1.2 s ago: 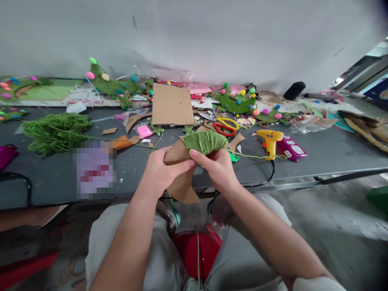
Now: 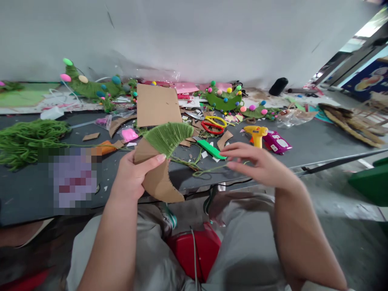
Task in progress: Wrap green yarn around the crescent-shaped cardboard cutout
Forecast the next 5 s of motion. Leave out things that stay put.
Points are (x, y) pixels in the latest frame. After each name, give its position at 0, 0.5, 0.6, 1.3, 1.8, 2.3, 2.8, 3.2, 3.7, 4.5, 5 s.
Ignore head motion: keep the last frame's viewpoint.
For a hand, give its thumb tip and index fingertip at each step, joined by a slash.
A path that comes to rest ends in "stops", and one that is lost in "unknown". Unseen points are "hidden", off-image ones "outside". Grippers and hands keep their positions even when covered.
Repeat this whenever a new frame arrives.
crescent cardboard cutout partly wrapped in green yarn: (154, 154) (157, 153) (158, 153) (158, 153) (160, 153) (163, 155) (180, 166) (178, 170) (180, 175) (160, 134) (143, 130)
green yarn strand: (212, 169) (233, 166) (236, 165) (237, 164) (237, 167) (235, 171) (202, 179) (198, 175) (199, 170) (202, 175) (199, 171)
left hand: (166, 157)/(158, 151) (168, 159)/(160, 152) (169, 159)/(161, 152) (170, 159)/(162, 153) (171, 159)/(164, 153) (175, 161)/(168, 156) (191, 175)/(186, 169) (188, 181)/(182, 176) (188, 186)/(184, 177) (175, 150)/(172, 152) unknown

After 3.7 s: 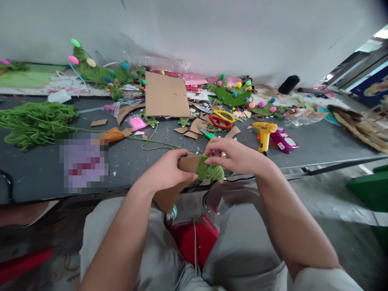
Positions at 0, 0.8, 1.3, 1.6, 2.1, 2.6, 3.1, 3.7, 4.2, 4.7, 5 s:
crescent cardboard cutout partly wrapped in green yarn: (190, 165) (176, 121) (159, 116) (148, 112) (181, 125) (182, 126) (180, 125) (184, 124) stops
left hand: (198, 175)/(193, 167) (189, 138)/(185, 140) unknown
right hand: (207, 161)/(209, 162) (199, 143)/(204, 147) (275, 159)/(272, 159) (226, 152)/(227, 153) (205, 149)/(201, 150) (204, 152)/(201, 152) (206, 149)/(208, 151) (199, 148)/(213, 160) (197, 151)/(214, 159) stops

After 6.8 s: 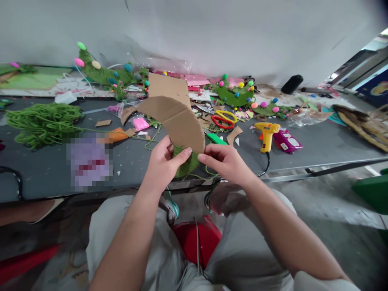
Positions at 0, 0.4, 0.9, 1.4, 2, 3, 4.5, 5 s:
crescent cardboard cutout partly wrapped in green yarn: (184, 129) (213, 158) (219, 181) (224, 202) (202, 160) (182, 138) (195, 141) (198, 131)
green yarn strand: (207, 170) (175, 148) (196, 157) (202, 157) (221, 161) (208, 157) (199, 149) (206, 153)
left hand: (195, 149)/(189, 137) (205, 181)/(209, 150) unknown
right hand: (197, 160)/(206, 164) (210, 183)/(204, 177) (214, 183)/(209, 181) (211, 161)/(215, 160) (226, 164)/(231, 167) (213, 171)/(220, 177) (203, 149)/(207, 157) (207, 146)/(205, 150)

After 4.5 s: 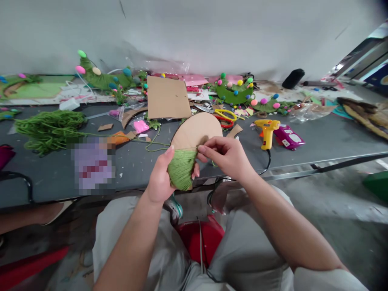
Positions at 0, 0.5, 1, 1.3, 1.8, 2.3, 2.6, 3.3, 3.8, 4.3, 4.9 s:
crescent cardboard cutout partly wrapped in green yarn: (191, 141) (194, 131) (196, 128) (201, 131) (200, 119) (192, 122) (189, 121) (191, 125) (199, 131) (199, 122) (203, 132)
green yarn strand: (196, 150) (203, 153) (199, 154) (195, 155) (201, 147) (206, 151) (206, 150) (204, 149) (204, 151) (208, 150) (199, 150)
left hand: (173, 146)/(198, 151) (176, 140)/(183, 141) (186, 145)/(186, 141) (192, 153)/(195, 149) (183, 144)/(204, 151) (195, 154)/(192, 144) (191, 151)/(189, 142) (194, 150)/(184, 137) (192, 150)/(197, 146) (184, 141)/(194, 144) (202, 156)/(207, 149)
right hand: (199, 149)/(205, 156) (204, 146)/(203, 150) (199, 150)/(200, 151) (196, 160)/(196, 151) (203, 144)/(202, 144) (203, 141)/(203, 144) (204, 143)/(204, 144) (201, 143)/(205, 149) (205, 145)/(206, 149) (207, 138)/(210, 145) (201, 148)/(202, 151)

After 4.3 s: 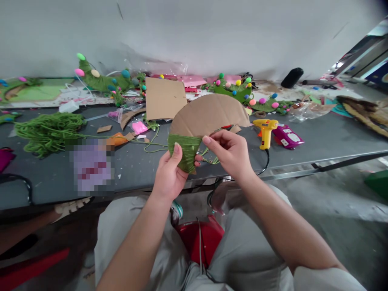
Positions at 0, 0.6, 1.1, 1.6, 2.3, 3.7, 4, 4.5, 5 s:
crescent cardboard cutout partly wrapped in green yarn: (195, 123) (200, 133) (188, 135) (187, 130) (189, 136) (192, 126) (200, 133) (193, 133) (189, 138)
green yarn strand: (205, 151) (196, 150) (201, 146) (207, 143) (204, 148) (201, 153) (201, 157) (191, 149) (199, 149)
left hand: (181, 142)/(192, 145) (199, 156)/(204, 150) (194, 155)/(201, 151) (190, 154)/(189, 146) (187, 151)/(191, 143) (181, 146)/(181, 140) (189, 156)/(195, 151) (192, 151)/(203, 165) (199, 163)/(198, 158)
right hand: (203, 139)/(207, 145) (198, 149)/(199, 151) (203, 145)/(206, 147) (206, 143)/(208, 146) (204, 149)/(206, 151) (200, 145)/(201, 148) (197, 152)/(200, 151) (195, 151)/(198, 154) (199, 148)/(209, 143)

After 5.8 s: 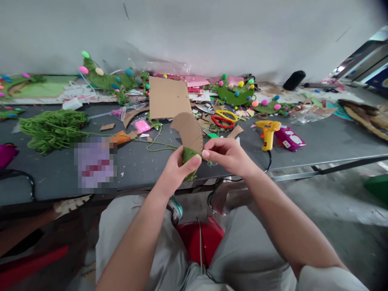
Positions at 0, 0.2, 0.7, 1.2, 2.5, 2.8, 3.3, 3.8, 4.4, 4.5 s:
crescent cardboard cutout partly wrapped in green yarn: (192, 139) (193, 141) (189, 135) (191, 131) (186, 132) (186, 131) (189, 135) (181, 135) (193, 139) (192, 141)
green yarn strand: (203, 156) (201, 157) (199, 146) (201, 146) (203, 146) (205, 145) (206, 148) (199, 153) (196, 153) (193, 149)
left hand: (201, 157)/(201, 149) (206, 165)/(204, 154) (176, 149)/(200, 155) (171, 143)/(187, 145) (198, 154)/(198, 150) (194, 152)/(195, 149) (195, 155)/(193, 150) (205, 160)/(191, 143) (198, 159)/(199, 154) (188, 152)/(202, 158)
right hand: (203, 156)/(205, 158) (202, 155)/(205, 157) (203, 146)/(204, 150) (202, 144)/(206, 149) (203, 147)/(209, 147) (204, 145)/(210, 148) (206, 147)/(207, 150) (200, 157)/(202, 158) (198, 155)/(201, 157) (198, 151)/(201, 156)

